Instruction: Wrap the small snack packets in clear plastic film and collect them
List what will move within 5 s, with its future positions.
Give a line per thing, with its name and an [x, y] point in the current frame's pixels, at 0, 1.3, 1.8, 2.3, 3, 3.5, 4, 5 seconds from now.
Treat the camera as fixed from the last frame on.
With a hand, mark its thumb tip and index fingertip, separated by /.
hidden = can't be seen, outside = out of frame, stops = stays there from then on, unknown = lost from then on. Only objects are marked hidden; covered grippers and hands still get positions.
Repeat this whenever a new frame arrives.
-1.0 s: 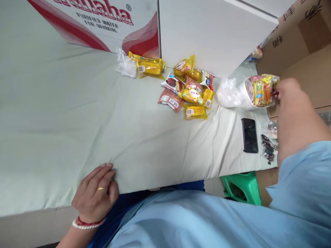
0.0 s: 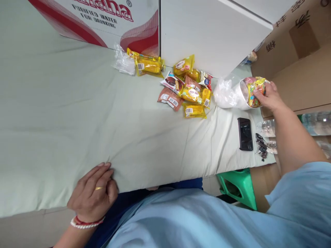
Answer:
film-wrapped yellow snack packet: [263, 82] [259, 55] stops
white bowl of wrapped snacks: [252, 93] [249, 66] stops
clear plastic film sheet: hidden hidden hidden [234, 92] [169, 127] [158, 119] [159, 120] [166, 124]
crumpled clear plastic film: hidden hidden hidden [239, 91] [183, 123] [210, 107] [223, 96] [223, 96]
left hand: [110, 177]/[116, 169] [110, 178]/[116, 171] [111, 177]/[116, 171] [112, 176]/[116, 172] [161, 135]/[156, 118] [154, 121]/[151, 123] [153, 121]/[150, 121] [149, 120]/[146, 112]
right hand: [254, 93]/[262, 83] [245, 81]/[248, 67] [255, 74]/[253, 71] [240, 91]/[245, 90] [181, 131]/[183, 127] [204, 112]/[211, 109] [197, 101]/[196, 99] [172, 115]/[177, 116]

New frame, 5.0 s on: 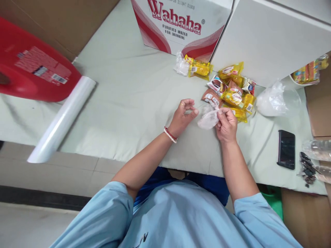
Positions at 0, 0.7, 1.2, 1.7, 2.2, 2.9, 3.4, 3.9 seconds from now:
clear plastic film sheet: [208, 118] [200, 114] [204, 114] [202, 113] [209, 119] [201, 126] [199, 128] [203, 136]
left hand: [200, 111]/[194, 105] [195, 109]/[187, 116] [188, 101]/[184, 108] [195, 107]/[188, 106] [183, 95]/[179, 104] [178, 106]/[175, 99] [200, 116]/[194, 125] [200, 140]/[192, 137]
right hand: [218, 110]/[219, 113] [210, 117]/[214, 115] [222, 113]/[225, 115] [214, 113]/[216, 109] [237, 126]/[240, 126] unknown

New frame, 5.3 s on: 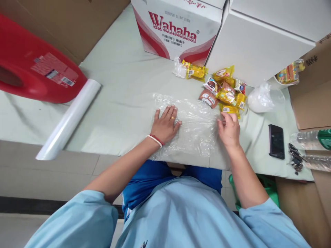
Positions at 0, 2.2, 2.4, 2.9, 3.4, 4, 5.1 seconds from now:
brown snack packet: [208, 99] [227, 90] [195, 114] [192, 121] [184, 125] stops
white chocolate pie packet: [212, 85] [212, 85] [212, 85] [212, 85] [212, 85] [210, 85] [209, 105]
yellow cake packet with logo: [223, 73] [223, 73] [223, 73] [223, 73] [223, 73] [223, 73] [216, 79]
left hand: [180, 121]/[179, 108] [180, 119]/[174, 105] [178, 118]/[174, 105] [176, 117]/[173, 105] stops
right hand: [219, 120]/[219, 114] [223, 91]/[222, 84] [195, 119]/[195, 108] [195, 124]/[187, 115] [185, 134]/[181, 121] [208, 90]/[211, 79] [225, 82]/[225, 84]

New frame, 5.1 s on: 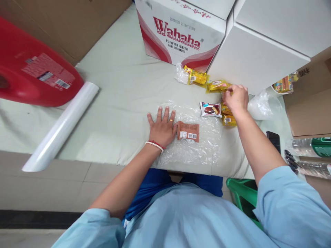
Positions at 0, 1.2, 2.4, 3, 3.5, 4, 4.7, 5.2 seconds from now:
clear plastic film sheet: [189, 134] [189, 134] [189, 134] [185, 140] [183, 135] [183, 128] [183, 126] [178, 128]
yellow and blue candy stick: hidden [193, 80] [185, 130] stops
right hand: [226, 90]/[226, 91] [193, 82]/[197, 83] [193, 133]/[185, 125] [203, 165]/[200, 158] [210, 134]/[208, 134] [201, 124]/[201, 125] [202, 121]/[206, 129] [186, 130]/[186, 133]

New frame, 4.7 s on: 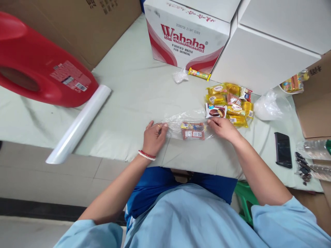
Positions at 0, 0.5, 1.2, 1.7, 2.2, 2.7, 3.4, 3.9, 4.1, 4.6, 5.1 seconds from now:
yellow and blue candy stick: [193, 127] [191, 129] [197, 133] [197, 133] [198, 133] hidden hidden [183, 131] stops
left hand: [166, 125]/[166, 133] [163, 123]/[164, 134] [191, 140]/[199, 129] [190, 140]/[198, 131] [191, 140]/[198, 130] [191, 141]/[198, 136] [182, 121]/[178, 118] [161, 119]/[166, 124] [155, 126]/[161, 129] [164, 118]/[160, 109] [167, 128]/[162, 128]
right hand: [207, 121]/[210, 128] [191, 129]/[190, 133] [188, 123]/[188, 124] [186, 112]/[183, 112] [188, 110]/[188, 111] [193, 132]/[187, 127] [189, 133]/[183, 123] [190, 132]/[183, 121] [189, 133]/[182, 123] [183, 139]/[179, 127] [186, 133]/[180, 127]

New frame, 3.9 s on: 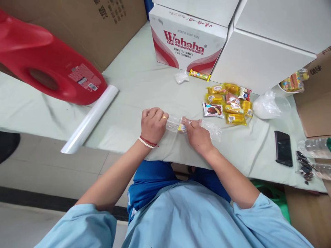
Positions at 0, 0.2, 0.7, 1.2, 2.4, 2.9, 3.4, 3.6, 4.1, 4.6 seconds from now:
clear plastic film sheet: [187, 126] [185, 125] [184, 125] [184, 125] [183, 124] [198, 125] stops
yellow and blue candy stick: [184, 128] [183, 128] [183, 128] [183, 128] [181, 128] [188, 128] [195, 127] [195, 127] hidden hidden
left hand: [162, 116]/[167, 120] [157, 122]/[162, 126] [165, 116]/[162, 107] [168, 124]/[163, 124] [163, 122]/[156, 120] [188, 123]/[189, 122] [193, 126]/[197, 125] [192, 132]/[199, 125] [192, 135]/[197, 125] [193, 135]/[198, 125]
right hand: [189, 129]/[183, 119] [189, 130]/[182, 120] [182, 135]/[179, 124] [186, 130]/[180, 124] [183, 136]/[177, 126] [184, 133]/[179, 133] [185, 146]/[178, 143] [194, 147]/[188, 146] [210, 123]/[214, 127] [211, 122]/[213, 123]

